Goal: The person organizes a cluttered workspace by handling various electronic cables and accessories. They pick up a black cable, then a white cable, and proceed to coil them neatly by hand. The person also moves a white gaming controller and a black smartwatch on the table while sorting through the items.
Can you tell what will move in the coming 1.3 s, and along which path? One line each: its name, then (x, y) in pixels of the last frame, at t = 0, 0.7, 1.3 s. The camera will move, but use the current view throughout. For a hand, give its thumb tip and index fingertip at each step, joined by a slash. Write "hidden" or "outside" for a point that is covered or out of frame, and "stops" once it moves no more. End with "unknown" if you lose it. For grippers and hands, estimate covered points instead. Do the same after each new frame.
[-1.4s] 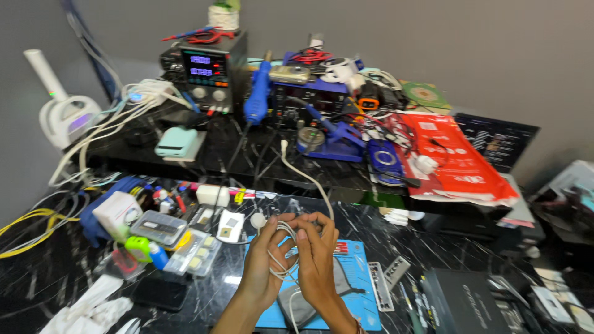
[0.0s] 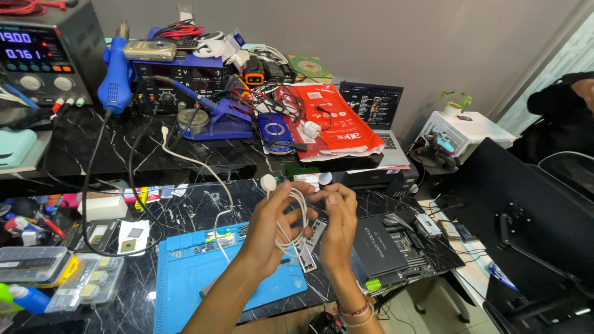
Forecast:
white coiled watch charging cable: (291, 218) (278, 215) (280, 215)
left hand: (289, 184)/(309, 188) (276, 182)/(296, 187) (278, 181)/(298, 186)

